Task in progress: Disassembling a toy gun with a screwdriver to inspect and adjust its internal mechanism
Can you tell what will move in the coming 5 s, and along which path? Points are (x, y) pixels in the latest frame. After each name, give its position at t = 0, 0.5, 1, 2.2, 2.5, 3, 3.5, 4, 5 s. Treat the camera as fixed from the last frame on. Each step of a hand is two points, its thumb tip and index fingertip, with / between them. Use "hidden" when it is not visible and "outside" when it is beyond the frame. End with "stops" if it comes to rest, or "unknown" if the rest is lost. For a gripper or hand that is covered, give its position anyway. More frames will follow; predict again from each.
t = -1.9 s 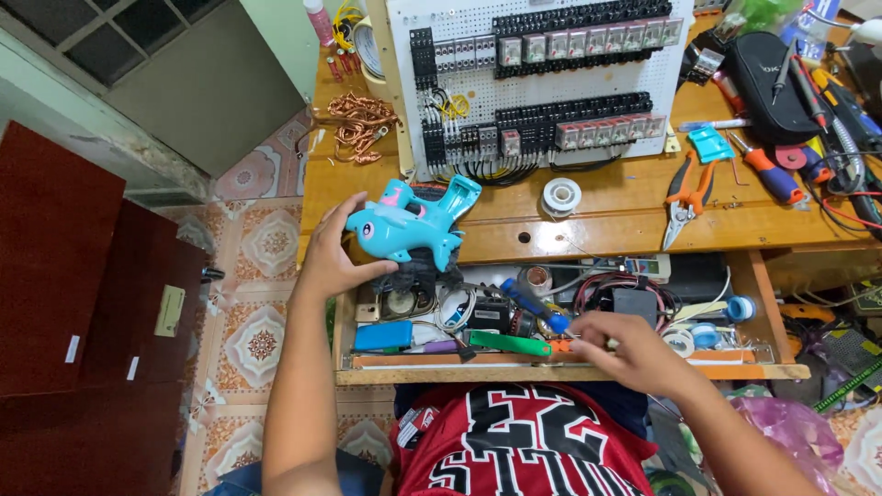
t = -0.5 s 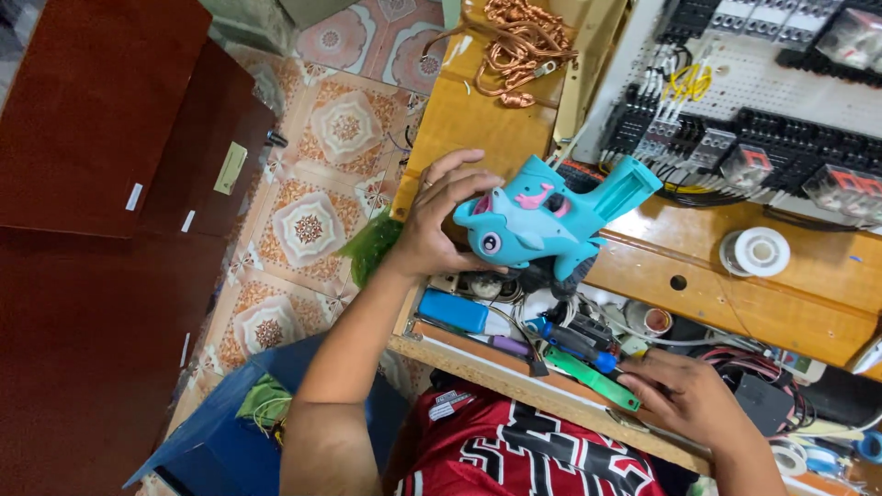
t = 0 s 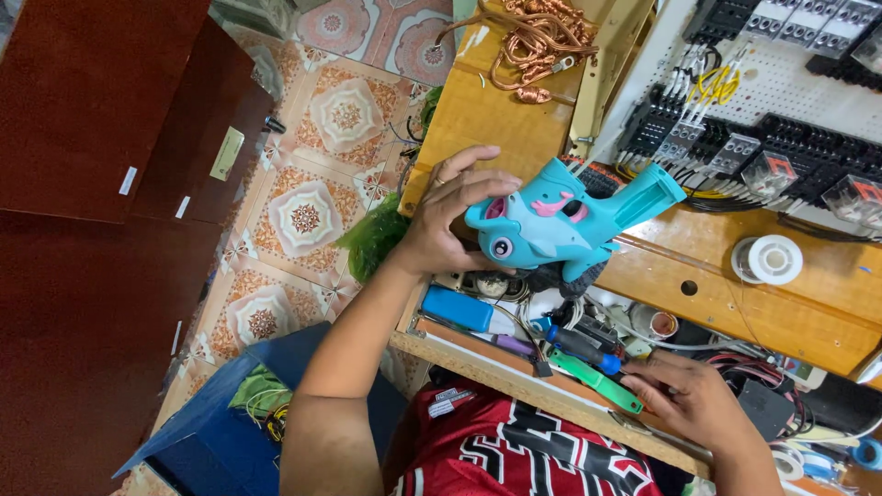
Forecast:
turquoise dolphin toy gun: (558, 225) (566, 225) (570, 230) (562, 247) (561, 246) (561, 244) (567, 240) (562, 239) (534, 219)
left hand: (515, 272)/(511, 188) (521, 274)/(521, 181) (531, 273)/(528, 178) (513, 295)/(518, 190) (510, 289)/(515, 192) (512, 293)/(521, 190) (525, 272)/(530, 182) (520, 276)/(524, 180) (512, 268)/(511, 178)
right hand: (628, 386)/(620, 374) (629, 384)/(622, 375) (635, 382)/(629, 374) (632, 386)/(627, 374) (636, 383)/(632, 374) (636, 380)/(629, 370) (638, 381)/(637, 373) (627, 391)/(634, 384) (548, 253)/(572, 208)

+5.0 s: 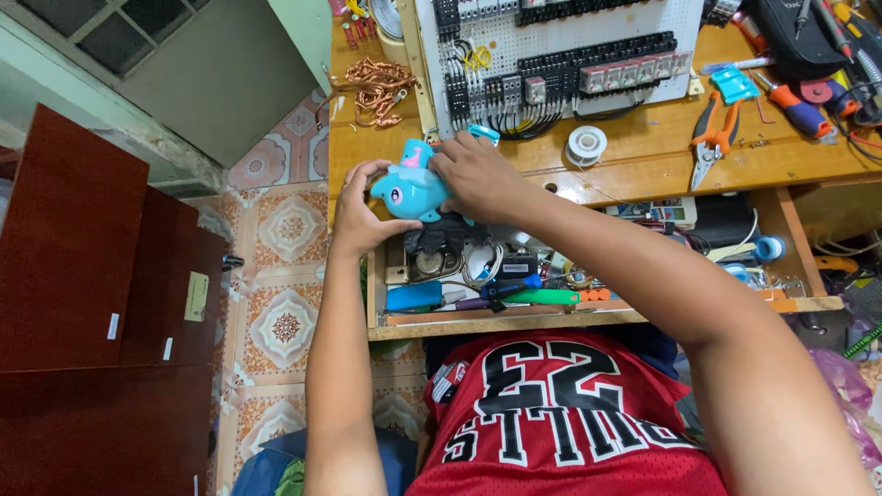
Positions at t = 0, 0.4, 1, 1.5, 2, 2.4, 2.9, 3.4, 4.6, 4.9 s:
left hand: (421, 226)/(390, 167) (419, 230)/(386, 166) (422, 229)/(384, 190) (423, 224)/(383, 187) (418, 220)/(373, 173) (421, 224)/(388, 161) stops
right hand: (444, 208)/(440, 168) (447, 216)/(388, 176) (450, 210)/(388, 172) (449, 209)/(381, 169) (454, 222)/(455, 169) (455, 207)/(462, 172) (453, 209)/(446, 168) (450, 206)/(440, 168) (452, 227)/(446, 161) (460, 223)/(460, 159)

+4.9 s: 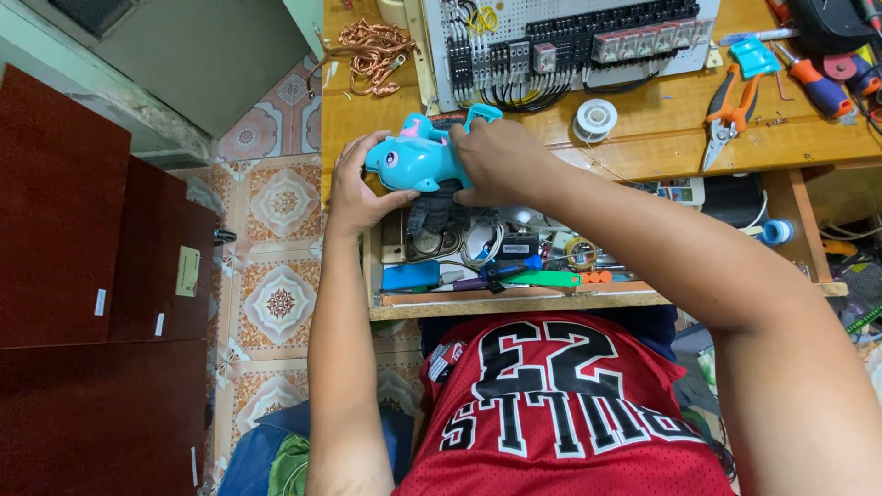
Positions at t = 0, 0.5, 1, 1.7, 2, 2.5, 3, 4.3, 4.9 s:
turquoise dolphin toy gun: (423, 158) (426, 159) (421, 161) (426, 159) (432, 152) (443, 152) (455, 150) (459, 147) (462, 146)
left hand: (418, 195)/(387, 134) (421, 197)/(389, 134) (422, 195)/(389, 133) (423, 197)/(390, 120) (429, 194)/(411, 117) (437, 191)/(423, 129) (447, 177)/(433, 145) (454, 166)/(442, 138) (452, 166)/(443, 139)
right hand: (460, 201)/(462, 132) (460, 186)/(457, 137) (456, 183)/(456, 139) (457, 185)/(448, 136) (448, 170)/(444, 132) (459, 193)/(466, 148) (458, 193)/(473, 148) (464, 183)/(497, 153) (466, 185)/(497, 156)

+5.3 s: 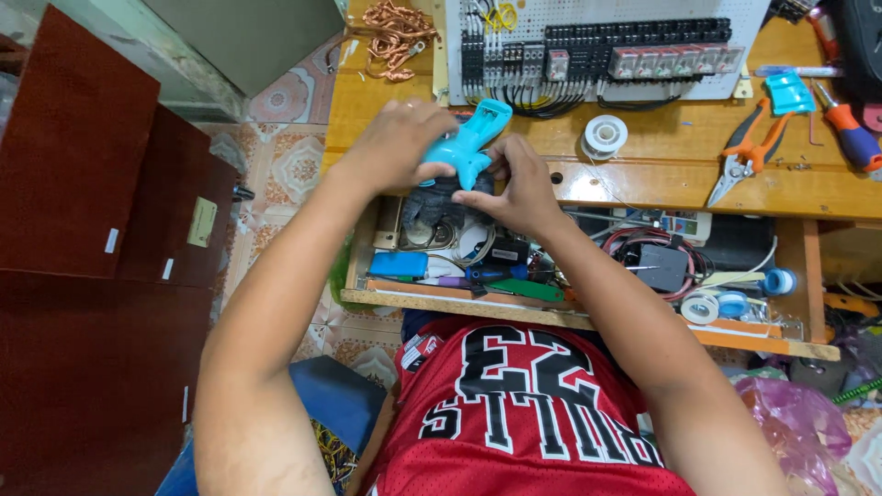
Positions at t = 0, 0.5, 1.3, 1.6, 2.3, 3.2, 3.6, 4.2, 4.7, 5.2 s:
turquoise dolphin toy gun: (462, 147) (467, 147) (463, 155) (461, 156) (459, 159) (436, 153) (409, 162) (404, 159) (398, 146) (399, 147)
left hand: (449, 173)/(457, 129) (468, 201)/(483, 158) (470, 206)/(481, 160) (469, 212)/(479, 160) (468, 212)/(479, 163) (436, 207)/(379, 110) (426, 191)/(358, 136) (410, 179)/(342, 130) (404, 169)/(366, 152) (382, 172)/(371, 158)
right hand: (458, 195)/(494, 162) (470, 191)/(491, 165) (490, 170)/(488, 161) (490, 171)/(489, 164) (492, 173)/(490, 168) (474, 164)/(482, 144) (412, 202)/(381, 146) (427, 189)/(353, 132) (412, 181)/(355, 116) (412, 185)/(361, 120)

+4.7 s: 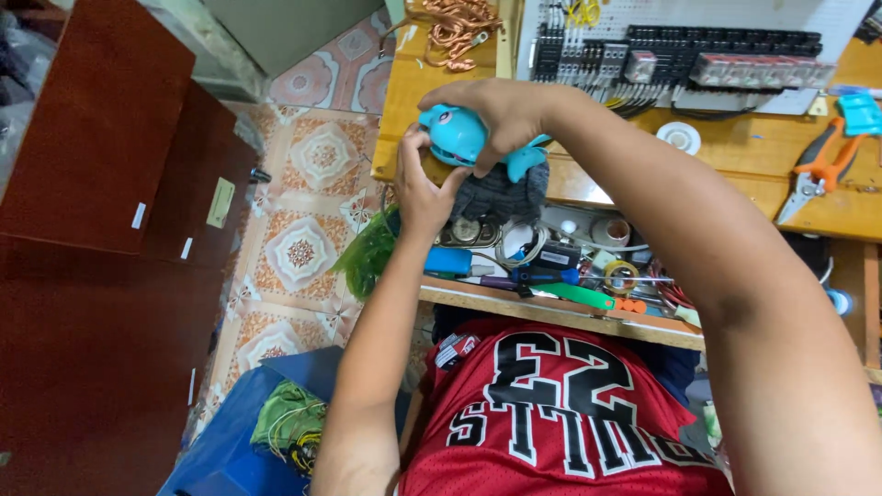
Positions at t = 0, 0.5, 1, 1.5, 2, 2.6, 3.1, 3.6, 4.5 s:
left hand: (470, 163)/(431, 142) (452, 164)/(437, 148) (460, 163)/(437, 152) (466, 165)/(433, 152) (465, 166)/(435, 151) (452, 164)/(429, 151) stops
right hand: (477, 175)/(423, 103) (478, 180)/(429, 108) (494, 159)/(444, 103) (487, 143)/(451, 111) (467, 147)/(442, 108) (502, 167)/(479, 97) (512, 187)/(540, 158) (499, 193)/(528, 157) (493, 183)/(535, 138)

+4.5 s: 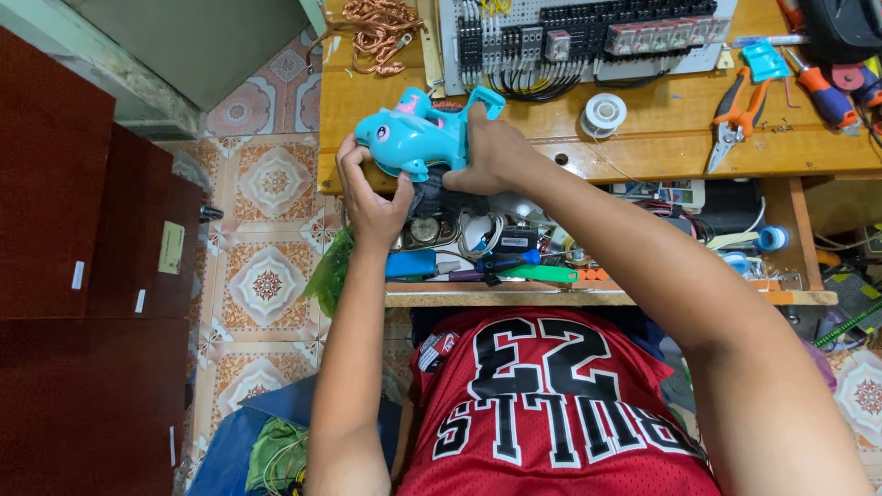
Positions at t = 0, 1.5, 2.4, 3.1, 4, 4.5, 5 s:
turquoise dolphin toy gun: (420, 138) (402, 134) (391, 113) (384, 101) (402, 105) (393, 107) (395, 117)
left hand: (402, 173)/(373, 160) (423, 169)/(369, 143) (380, 148)/(374, 158) (409, 165)/(396, 147) (405, 159)/(403, 174) (407, 162)/(401, 165) (398, 169)/(390, 162)
right hand: (442, 179)/(475, 129) (427, 152)/(386, 105) (438, 170)/(403, 146) (406, 148)/(416, 139) (399, 161)/(391, 140) (419, 163)/(395, 155) (449, 152)/(429, 98)

